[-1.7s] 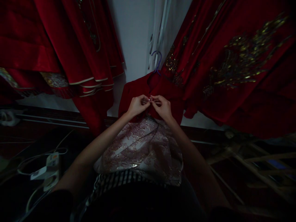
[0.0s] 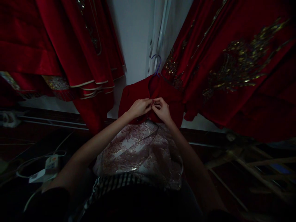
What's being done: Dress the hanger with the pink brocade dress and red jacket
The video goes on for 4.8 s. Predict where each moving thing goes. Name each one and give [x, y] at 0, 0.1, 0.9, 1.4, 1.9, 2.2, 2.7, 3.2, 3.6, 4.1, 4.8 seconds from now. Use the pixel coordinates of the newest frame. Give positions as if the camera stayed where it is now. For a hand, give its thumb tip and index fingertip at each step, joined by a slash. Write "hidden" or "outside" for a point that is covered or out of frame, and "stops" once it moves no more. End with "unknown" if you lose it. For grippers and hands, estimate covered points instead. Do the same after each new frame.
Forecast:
red jacket: [153, 97] [152, 97] [152, 102] [153, 101] [154, 102] [153, 103] [153, 103] stops
left hand: [151, 107]/[151, 107] [152, 107]/[152, 106] [164, 128]/[163, 124] [165, 133]/[165, 135] [159, 119]/[158, 114] [153, 114]/[155, 120] [151, 124]/[154, 123] [136, 108]/[134, 104] [137, 106]/[138, 107] [139, 109]/[138, 107] [137, 111]/[136, 108]
right hand: [152, 105]/[153, 101] [153, 105]/[154, 100] [160, 114]/[160, 111] [166, 117]/[165, 113] [172, 113]/[172, 113] [156, 119]/[161, 115] [154, 118]/[156, 117] [151, 117]/[155, 115] [145, 111]/[150, 110] [140, 108]/[143, 106] [143, 109]/[142, 108]

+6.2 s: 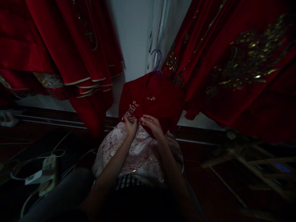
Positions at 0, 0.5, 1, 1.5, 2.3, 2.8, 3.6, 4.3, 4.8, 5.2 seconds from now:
left hand: [136, 119]/[132, 116] [131, 118]/[133, 119] [136, 121]/[134, 119] [136, 122]/[135, 120] [136, 122]/[136, 120] [134, 123]/[134, 119] [137, 122]/[136, 120] [133, 113]/[133, 112] [138, 105]/[138, 105] [138, 105]/[139, 105]

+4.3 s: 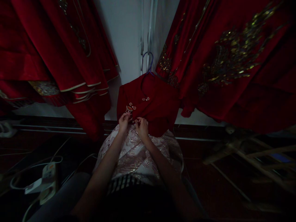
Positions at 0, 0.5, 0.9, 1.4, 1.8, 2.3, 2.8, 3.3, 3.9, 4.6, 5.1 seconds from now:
red jacket: [148, 102] [150, 103] [150, 103] [150, 103] [150, 103] [150, 103] [150, 104] [149, 104] [150, 103] [143, 87] [146, 85]
left hand: [130, 114]/[130, 113] [135, 106]/[135, 106] [135, 106]/[136, 106] [135, 105]/[136, 105] [135, 107]/[135, 106] [143, 106]/[142, 107] [149, 102]/[148, 100] [146, 97]/[145, 97] [144, 94]/[144, 93] [127, 96]/[124, 91] [125, 95]/[123, 89]
right hand: [138, 123]/[137, 118] [139, 123]/[138, 120] [139, 123]/[139, 120] [139, 123]/[138, 120] [139, 123]/[138, 120] [139, 124]/[138, 120] [138, 123]/[138, 120] [138, 124]/[138, 120] [139, 121]/[141, 117] [161, 92]/[166, 91] [174, 91]/[174, 87]

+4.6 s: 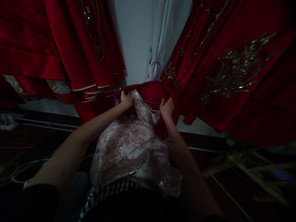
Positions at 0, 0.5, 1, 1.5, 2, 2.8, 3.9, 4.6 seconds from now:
red jacket: [152, 94] [154, 92] [152, 95] [129, 114] stops
pink brocade dress: [136, 148] [136, 148] [142, 145] [143, 144] [143, 145] [142, 150] stops
left hand: [132, 100]/[130, 95] [130, 99]/[129, 93] [127, 103]/[126, 94] [129, 93]/[131, 92] [124, 100]/[124, 100] [151, 115]/[151, 116] [151, 111]/[152, 112] [156, 107]/[156, 108]
right hand: [165, 99]/[169, 98] [177, 99]/[178, 96] [179, 101]/[180, 100] [177, 97]/[177, 97] [189, 106]/[186, 105] [191, 103]/[190, 103] [195, 103]/[194, 103] [178, 94]/[177, 95]

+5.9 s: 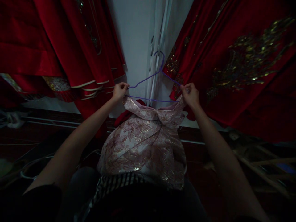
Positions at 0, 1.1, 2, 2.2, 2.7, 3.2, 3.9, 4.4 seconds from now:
red jacket: [123, 117] [123, 117] [126, 115] [125, 115] [126, 115] [133, 92] [134, 105] [138, 99]
left hand: [128, 84]/[129, 86] [124, 95]/[124, 96] [134, 110]/[132, 107] [133, 110]/[131, 109] [137, 106]/[135, 107] [144, 71]/[142, 74] [139, 82]/[138, 86] [139, 85]/[136, 90]
right hand: [182, 86]/[185, 88] [182, 85]/[185, 88] [180, 86]/[183, 89] [180, 86]/[182, 89] [180, 86]/[183, 90] [180, 88]/[183, 90] [156, 86]/[156, 85] unknown

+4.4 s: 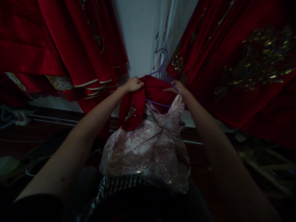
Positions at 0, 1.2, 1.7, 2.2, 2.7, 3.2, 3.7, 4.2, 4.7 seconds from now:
red jacket: [141, 99] [155, 95] [158, 91] [156, 95] [156, 96] [153, 97] [153, 96] [155, 97] [156, 99]
left hand: [142, 84]/[139, 89] [145, 92]/[144, 93] [146, 92]/[146, 92] [156, 100]/[156, 96] [157, 99]/[155, 92] [152, 101]/[151, 100] [154, 100]/[154, 100] [154, 101]/[155, 102] [154, 99]/[156, 102]

